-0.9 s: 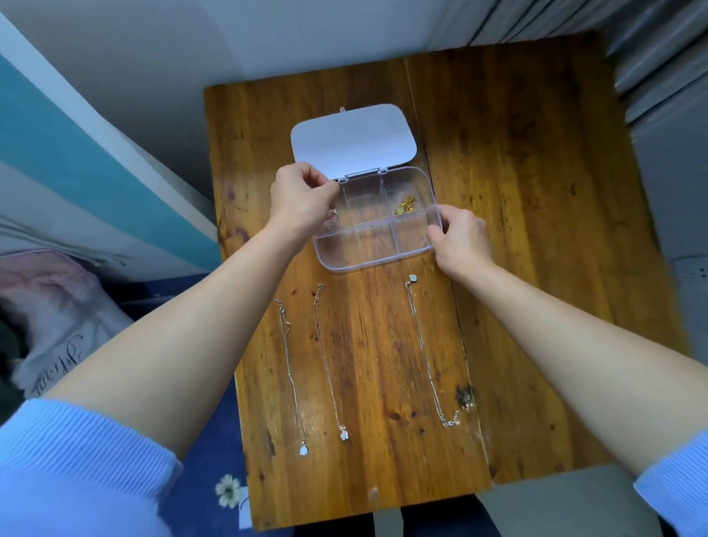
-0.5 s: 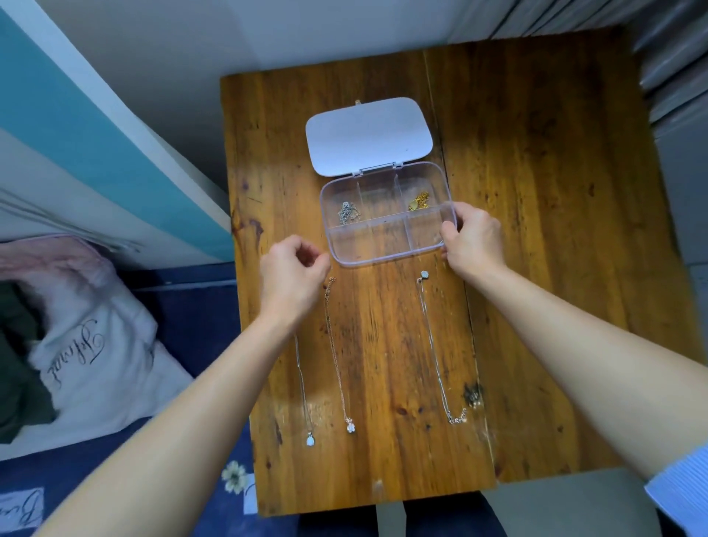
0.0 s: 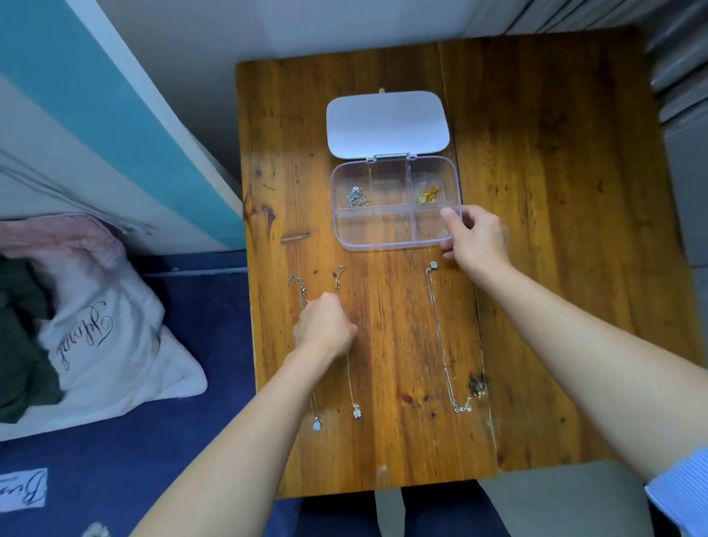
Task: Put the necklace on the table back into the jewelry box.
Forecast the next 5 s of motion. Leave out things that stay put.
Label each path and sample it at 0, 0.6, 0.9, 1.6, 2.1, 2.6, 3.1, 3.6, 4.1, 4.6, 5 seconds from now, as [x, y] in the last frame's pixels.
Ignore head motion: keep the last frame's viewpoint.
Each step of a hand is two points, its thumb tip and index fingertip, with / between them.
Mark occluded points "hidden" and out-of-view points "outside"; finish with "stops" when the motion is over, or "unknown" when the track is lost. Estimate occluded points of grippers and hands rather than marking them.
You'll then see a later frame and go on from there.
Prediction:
thin necklace with flower pendant: [348, 363] [372, 207] [363, 221] [358, 232] stops
silver necklace with round pendant: [441, 341] [441, 341] [441, 341] [443, 346] [434, 322] [416, 203] [390, 230] stops
silver necklace with teardrop pendant: [313, 399] [313, 399] [313, 399] [313, 399] [313, 399] [313, 399] [313, 399] [313, 399] [306, 342] [348, 343] [541, 306]
left hand: [350, 323]/[343, 324] [364, 201]/[364, 211] [361, 177]/[361, 181] [352, 231]/[351, 230] [349, 239]/[343, 240] [347, 238]/[343, 236] [346, 238]/[342, 234] [329, 230]/[328, 230] [309, 285]/[284, 294] [318, 280]/[309, 286] [508, 245]/[516, 247]
right hand: [449, 206]/[449, 211] [428, 286]/[440, 278] [427, 290]/[440, 279] [431, 316]/[438, 316] [448, 295]/[441, 299] [434, 166]/[419, 167] [400, 223]/[393, 226] [388, 234]/[384, 228] [303, 412]/[320, 404] [375, 394]/[380, 403] [574, 376]/[572, 371]

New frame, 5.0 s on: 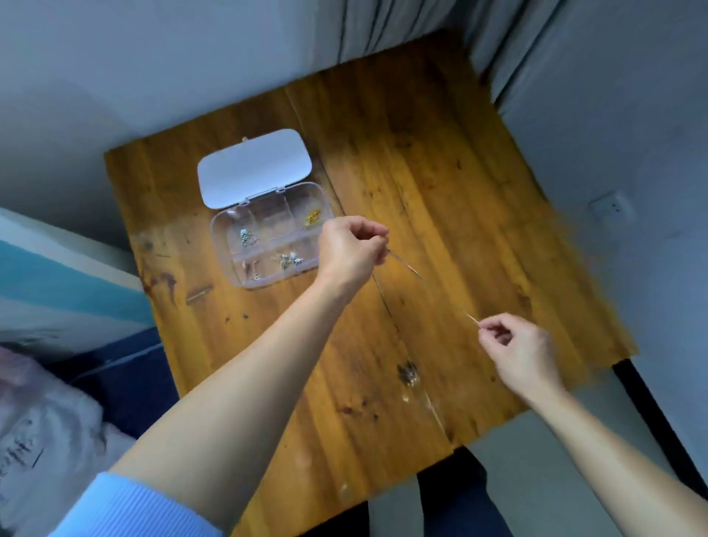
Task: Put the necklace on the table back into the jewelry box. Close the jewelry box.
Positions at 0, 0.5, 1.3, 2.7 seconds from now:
clear jewelry box with white lid: [269, 217] [269, 217] [269, 217] [282, 233]
silver necklace with teardrop pendant: [431, 283] [533, 245] [514, 219] [514, 219]
left hand: [376, 241]/[382, 241] [499, 189]/[512, 185] [394, 179]/[383, 178] [206, 235]/[202, 231]
right hand: [483, 336]/[479, 332] [562, 297]/[566, 299] [468, 234]/[468, 235] [324, 206]/[319, 186]

